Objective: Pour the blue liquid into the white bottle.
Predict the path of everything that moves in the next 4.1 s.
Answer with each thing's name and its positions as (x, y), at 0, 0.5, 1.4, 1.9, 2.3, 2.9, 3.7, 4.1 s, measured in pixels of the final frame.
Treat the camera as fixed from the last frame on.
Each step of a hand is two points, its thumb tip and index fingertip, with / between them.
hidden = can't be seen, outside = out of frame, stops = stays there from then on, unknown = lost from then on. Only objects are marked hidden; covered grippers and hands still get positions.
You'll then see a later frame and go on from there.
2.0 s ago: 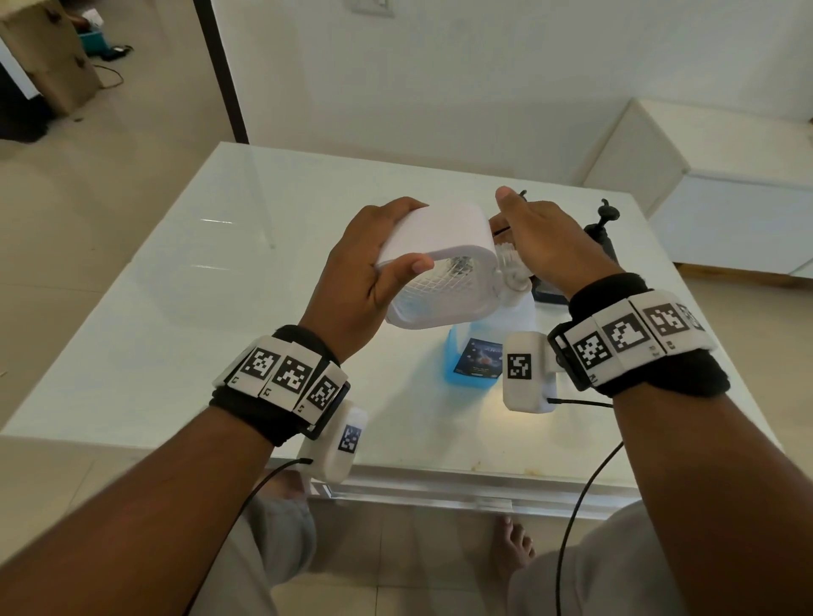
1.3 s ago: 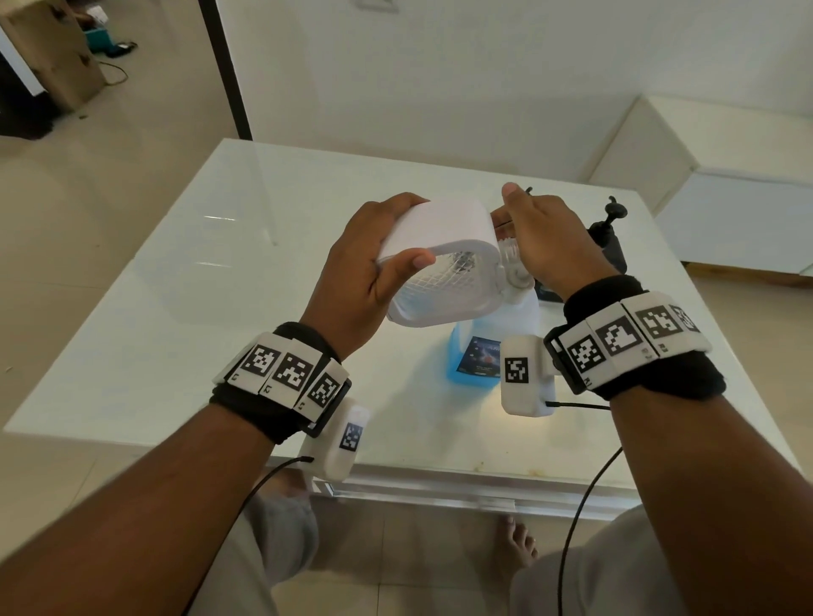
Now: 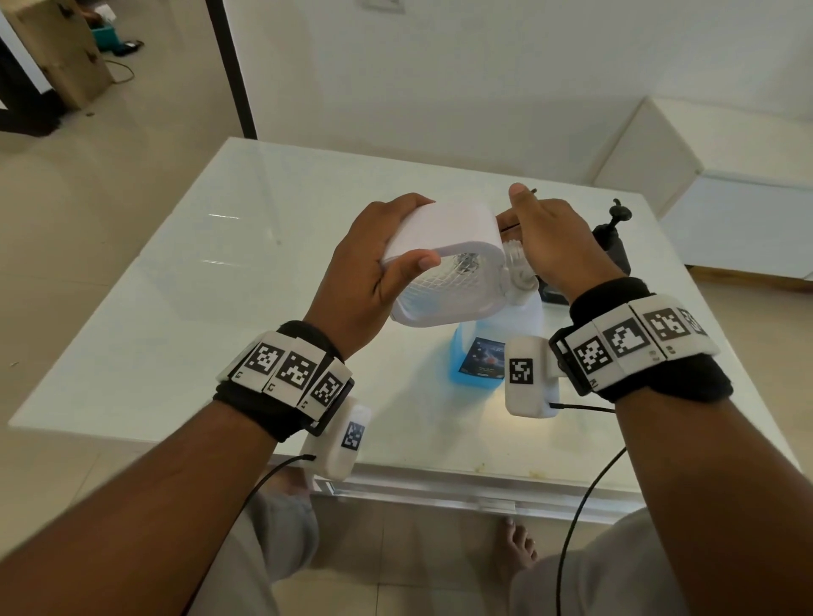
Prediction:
right hand: (517, 185)/(488, 229) (516, 182)/(487, 222) (525, 209)/(492, 228) (519, 205)/(503, 240) (519, 196)/(492, 225) (517, 216)/(489, 239) (518, 191)/(492, 231) (515, 219)/(494, 238)

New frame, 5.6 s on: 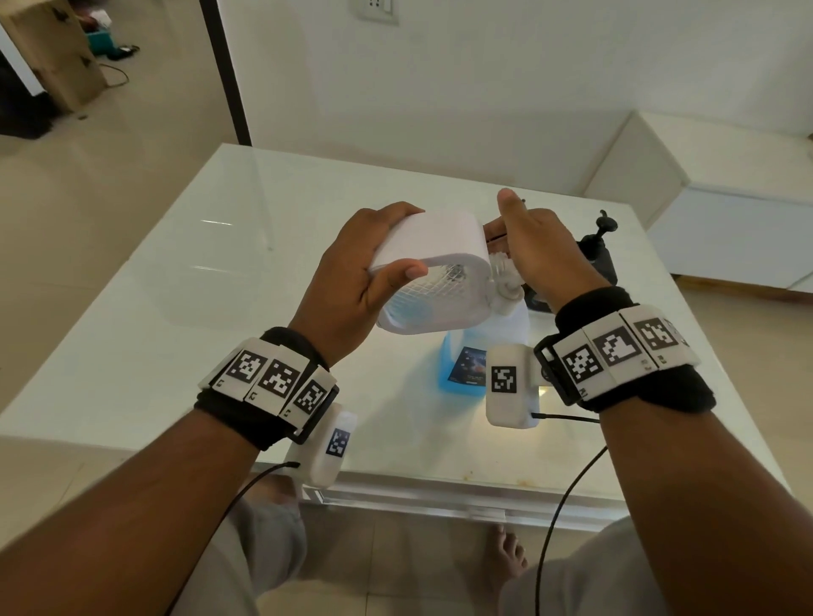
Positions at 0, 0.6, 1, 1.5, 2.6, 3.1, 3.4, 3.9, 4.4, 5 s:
right hand: (507, 191)/(479, 238) (509, 191)/(479, 237) (503, 205)/(477, 244) (505, 213)/(481, 247) (509, 195)/(478, 241) (512, 182)/(480, 236) (507, 205)/(480, 241) (501, 201)/(479, 247) stops

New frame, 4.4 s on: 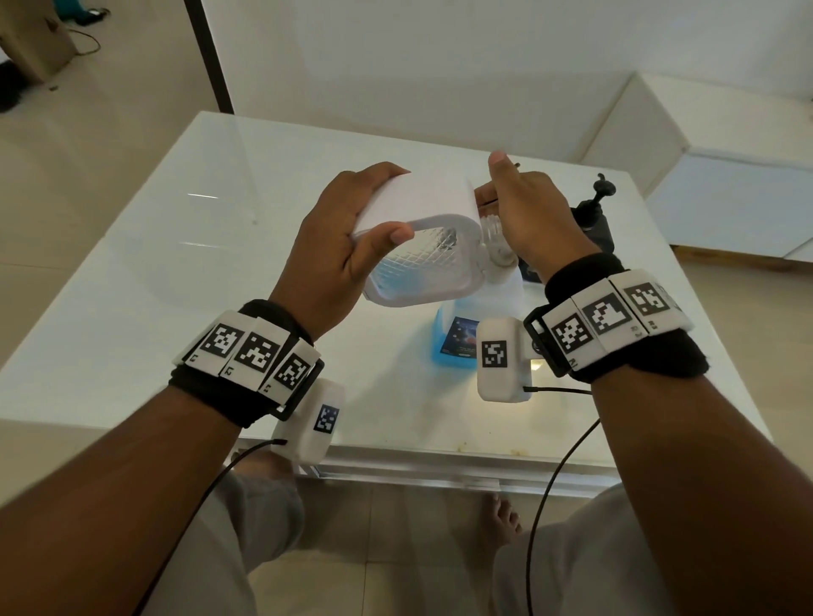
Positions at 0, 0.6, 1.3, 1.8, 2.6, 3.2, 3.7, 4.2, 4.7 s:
right hand: (495, 154)/(467, 207) (497, 158)/(469, 206) (496, 160)/(470, 209) (499, 148)/(472, 203) (498, 153)/(469, 203) (490, 153)/(466, 194) (482, 167)/(464, 204) (489, 163)/(465, 208) (491, 147)/(464, 202)

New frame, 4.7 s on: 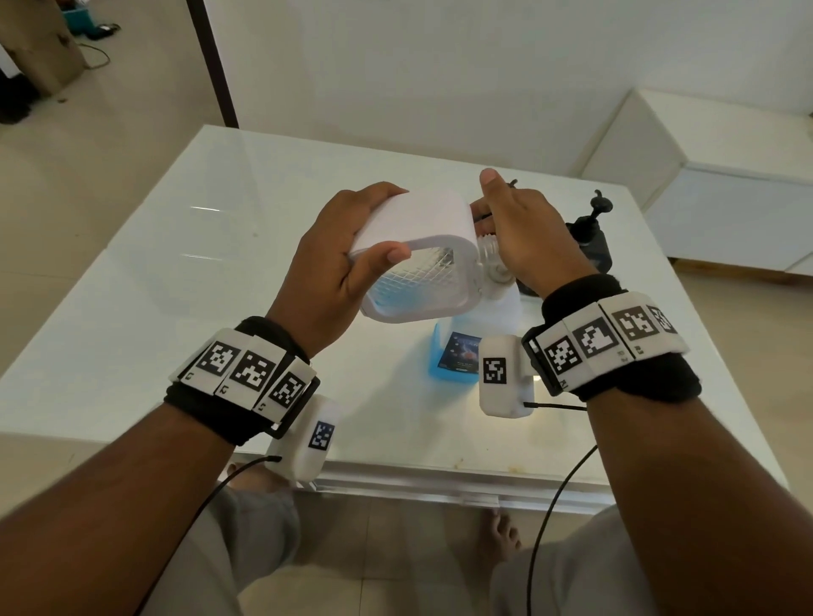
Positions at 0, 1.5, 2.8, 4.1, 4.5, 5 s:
right hand: (488, 166)/(462, 219) (490, 187)/(470, 224) (489, 188)/(465, 220) (498, 202)/(465, 212) (502, 200)/(488, 218) (495, 206)/(462, 218)

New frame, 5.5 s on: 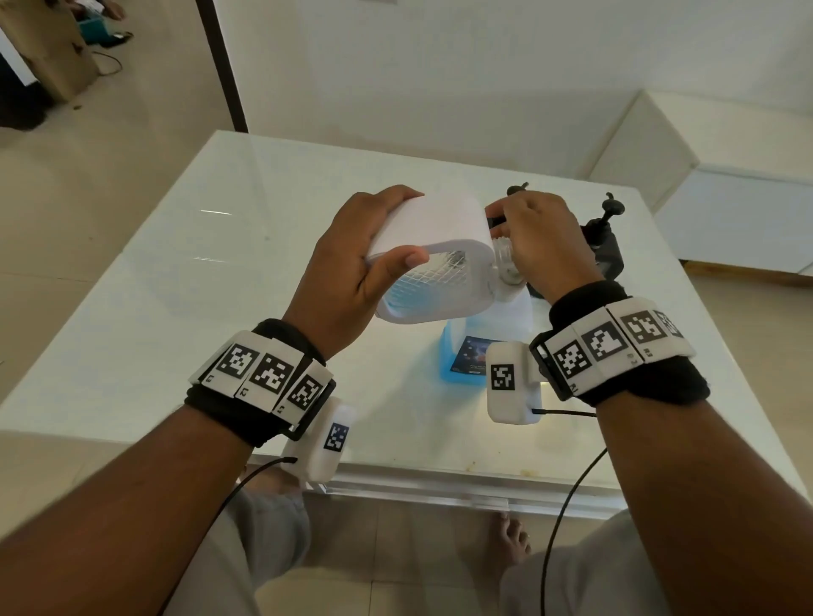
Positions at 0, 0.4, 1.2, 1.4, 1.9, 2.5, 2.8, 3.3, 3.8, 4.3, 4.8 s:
right hand: (508, 205)/(475, 212) (505, 198)/(489, 221) (502, 202)/(477, 222) (507, 194)/(487, 204) (510, 192)/(488, 200) (521, 190)/(496, 191) (514, 197)/(488, 198) (517, 195)/(500, 203) (511, 186)/(502, 191) (510, 202)/(497, 216) (509, 207)/(495, 234)

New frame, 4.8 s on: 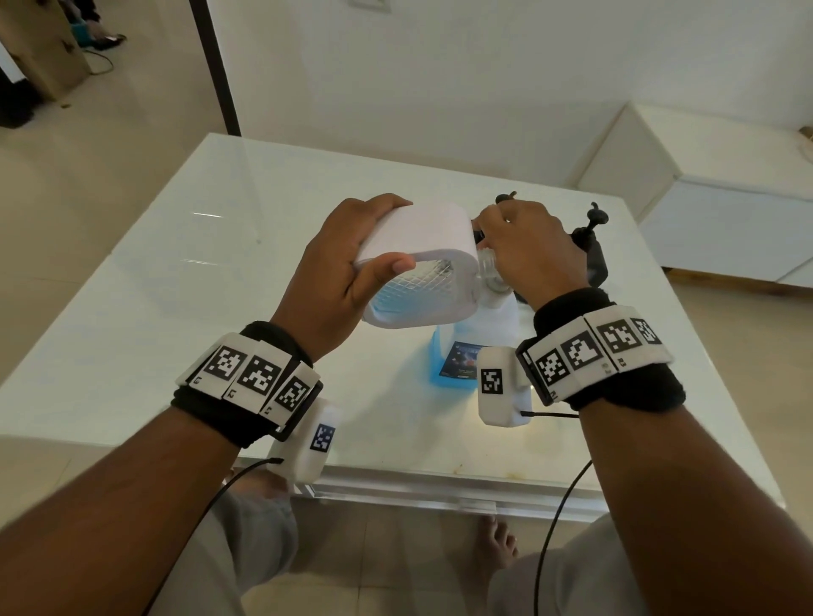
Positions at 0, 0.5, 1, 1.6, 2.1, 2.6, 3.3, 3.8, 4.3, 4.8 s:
right hand: (496, 215)/(483, 241) (505, 211)/(489, 225) (503, 198)/(494, 214) (497, 215)/(497, 245) (503, 194)/(488, 202) (503, 231)/(478, 225) (494, 217)/(467, 233) (487, 219)/(467, 250) (499, 229)/(468, 246) (498, 202)/(468, 242)

